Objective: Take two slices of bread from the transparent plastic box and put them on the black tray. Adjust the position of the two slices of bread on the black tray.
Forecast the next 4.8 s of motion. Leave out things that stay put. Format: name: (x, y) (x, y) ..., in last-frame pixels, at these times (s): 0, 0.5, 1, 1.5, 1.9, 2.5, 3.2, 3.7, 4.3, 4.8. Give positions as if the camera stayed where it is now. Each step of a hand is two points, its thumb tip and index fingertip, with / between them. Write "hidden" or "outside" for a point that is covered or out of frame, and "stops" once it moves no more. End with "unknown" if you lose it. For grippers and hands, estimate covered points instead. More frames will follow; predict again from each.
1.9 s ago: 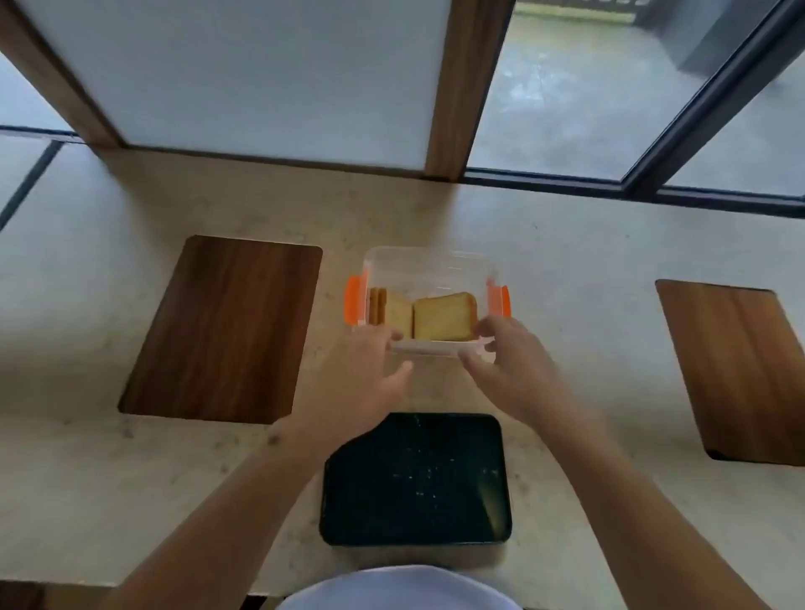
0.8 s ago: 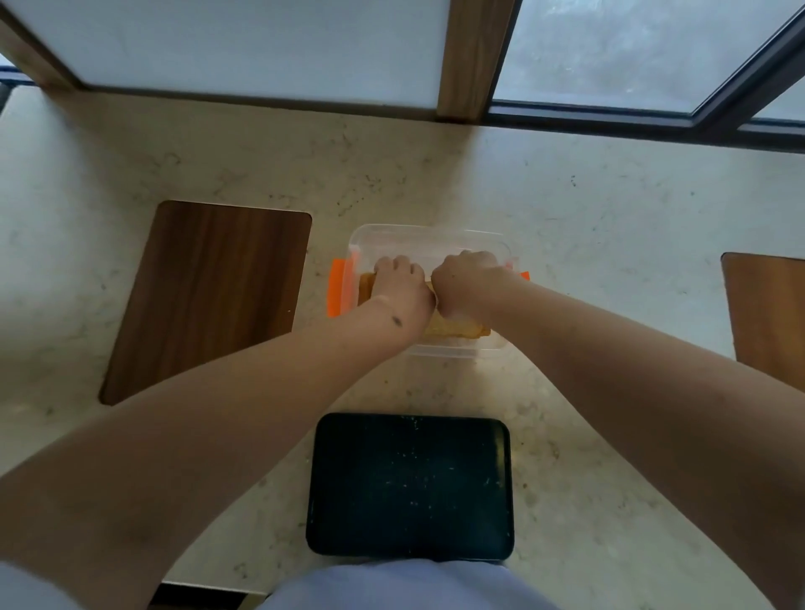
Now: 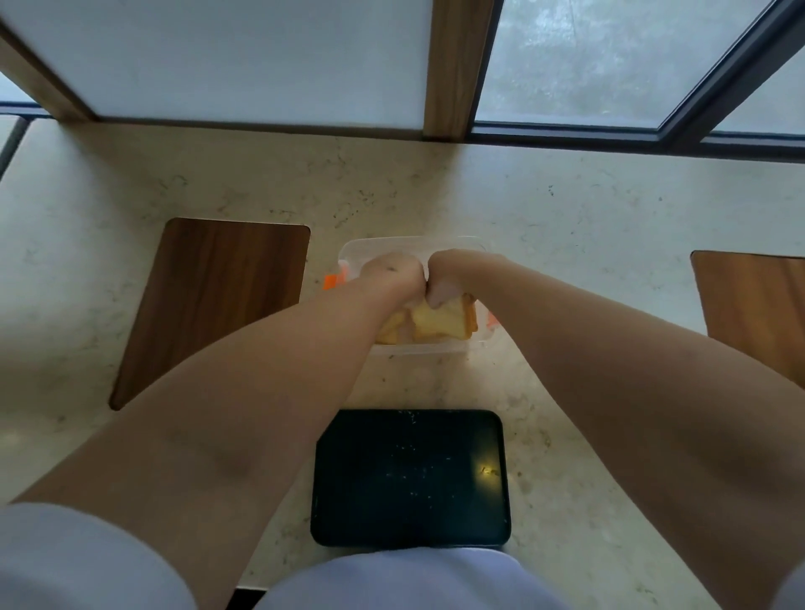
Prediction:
slice of bread: (392, 327) (395, 279) (368, 475) (367, 473) (355, 447) (356, 447) (356, 452) (354, 439) stops
slice of bread: (439, 316) (454, 274) (461, 473) (451, 493) (453, 491) (451, 496) (422, 484) (425, 488) (393, 503) (364, 516)
left hand: (400, 294)/(406, 302) (409, 264)/(402, 251) (354, 474)/(350, 457) (355, 483)/(352, 467) (347, 463)/(334, 448) (345, 462)/(337, 452) (364, 485)/(361, 482) (362, 459)/(355, 457) (377, 518)/(375, 500) (342, 507)/(351, 483)
right hand: (441, 297)/(447, 295) (466, 269)/(468, 264) (467, 458)/(465, 458) (459, 477)/(456, 471) (459, 477)/(458, 471) (458, 480)/(457, 476) (432, 465)/(433, 458) (438, 468)/(440, 460) (402, 496)/(404, 465) (399, 495)/(402, 474)

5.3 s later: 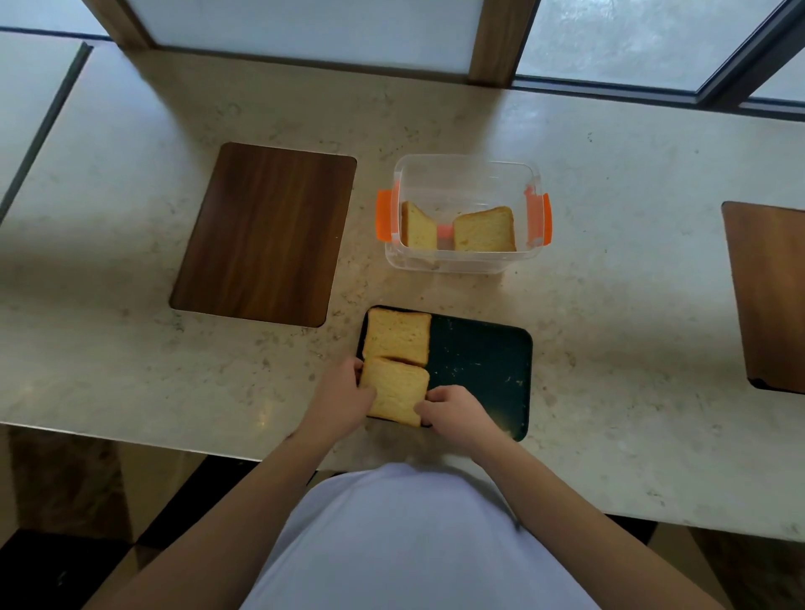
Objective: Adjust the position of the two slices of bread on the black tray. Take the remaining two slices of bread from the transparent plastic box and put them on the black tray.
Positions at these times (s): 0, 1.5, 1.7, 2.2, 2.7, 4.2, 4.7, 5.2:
slice of bread: (419, 228) (419, 228) (419, 228) (419, 228) (419, 228) (410, 213) (423, 209) (439, 204)
slice of bread: (484, 231) (484, 231) (484, 231) (484, 231) (484, 231) (484, 244) (477, 251) (488, 229)
left hand: (372, 385)/(370, 368) (367, 368)/(370, 371) (372, 373)/(370, 372) (396, 378)/(385, 344) (392, 382)/(367, 351) (444, 228)/(439, 227) (446, 222)/(444, 229) (452, 203)/(457, 208)
right hand: (421, 410)/(424, 421) (515, 387)/(541, 372) (508, 384)/(517, 377) (478, 370)/(495, 339) (413, 387)/(425, 369) (477, 226)/(481, 224) (477, 230)/(476, 223) (490, 206)/(481, 209)

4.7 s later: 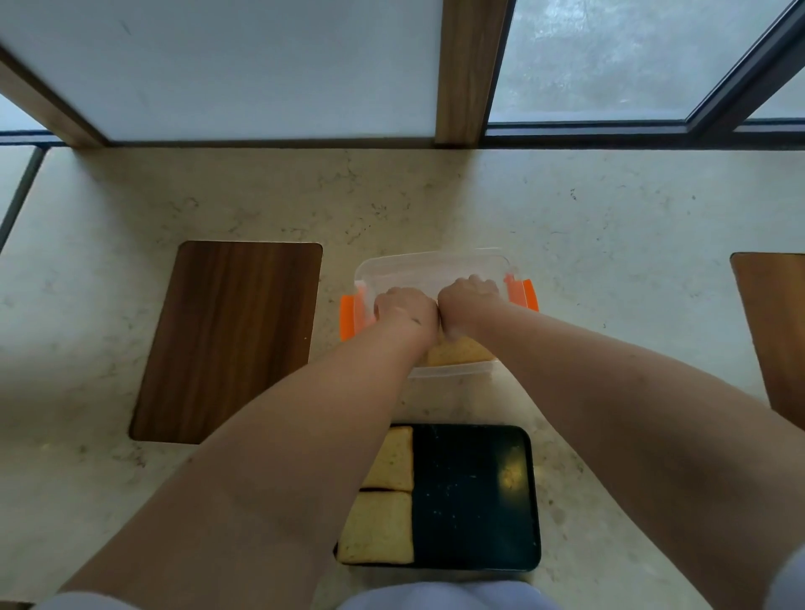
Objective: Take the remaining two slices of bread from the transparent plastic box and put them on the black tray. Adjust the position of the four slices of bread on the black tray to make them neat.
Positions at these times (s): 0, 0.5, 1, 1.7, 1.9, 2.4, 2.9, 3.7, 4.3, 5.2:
slice of bread: (386, 328) (398, 341) (416, 360) (415, 530) (412, 526) (412, 524) (420, 516) (453, 524) (490, 550) (493, 536)
slice of bread: (458, 347) (465, 333) (505, 328) (507, 504) (495, 483) (494, 477) (489, 467) stops
left hand: (418, 323)/(417, 329) (421, 309)/(426, 320) (412, 329)/(400, 319) (404, 544)/(397, 508) (405, 537)/(398, 505) (405, 537)/(397, 503) (414, 526)/(407, 495) (433, 515)/(433, 504) (469, 561)/(448, 539) (458, 568)/(454, 523)
right hand: (455, 325)/(455, 313) (465, 307)/(455, 310) (522, 330)/(526, 331) (506, 521)/(509, 508) (491, 499)/(495, 490) (488, 513)/(494, 508) (492, 505)/(493, 494) (492, 529)/(479, 525) (520, 539)/(521, 530) (518, 570)/(524, 511)

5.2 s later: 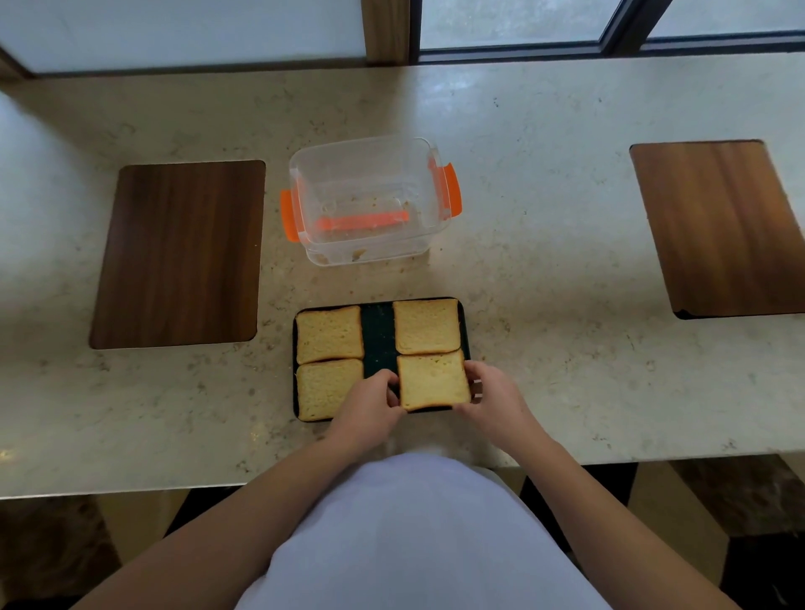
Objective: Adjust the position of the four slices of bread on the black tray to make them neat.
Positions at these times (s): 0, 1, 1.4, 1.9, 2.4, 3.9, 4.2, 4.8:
left hand: (404, 408)/(400, 378) (393, 369)/(387, 339) (410, 353)/(389, 335) (410, 343)/(391, 333) (294, 361)/(306, 345) (317, 346)/(310, 341) (314, 345)/(318, 340) (297, 396)/(307, 380)
right hand: (455, 405)/(460, 362) (460, 368)/(466, 347) (452, 356)/(459, 344) (444, 343)/(466, 335) (359, 338)/(374, 317) (362, 334)/(373, 335) (362, 334)/(374, 328) (361, 388)/(366, 388)

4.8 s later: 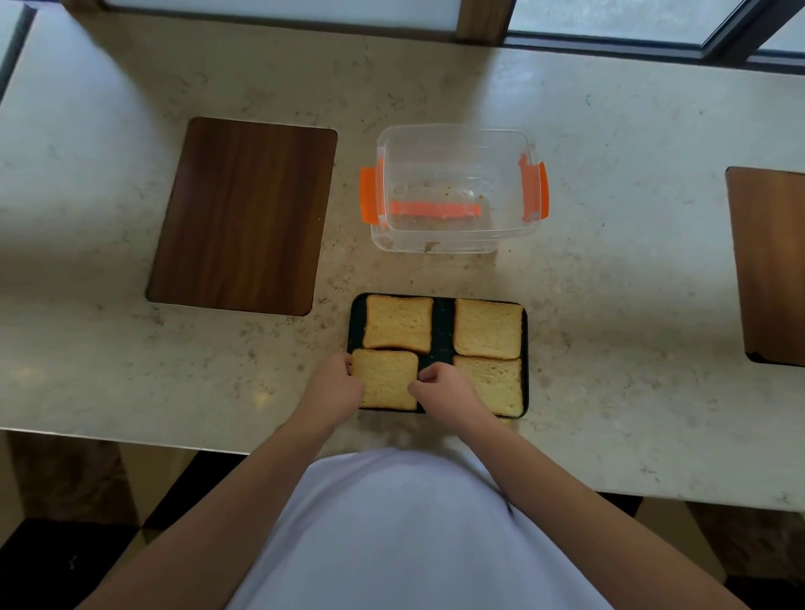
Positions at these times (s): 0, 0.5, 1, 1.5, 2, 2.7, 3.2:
left hand: (351, 382)/(363, 367) (365, 382)/(374, 361) (459, 339)/(456, 314) (463, 340)/(454, 319) (452, 337)/(444, 314) (458, 390)/(446, 368) (456, 384)/(449, 376)
right hand: (416, 384)/(418, 383) (425, 386)/(430, 396) (509, 342)/(521, 331) (508, 343)/(515, 338) (502, 339)/(510, 337) (510, 391)/(519, 380) (501, 386)/(512, 383)

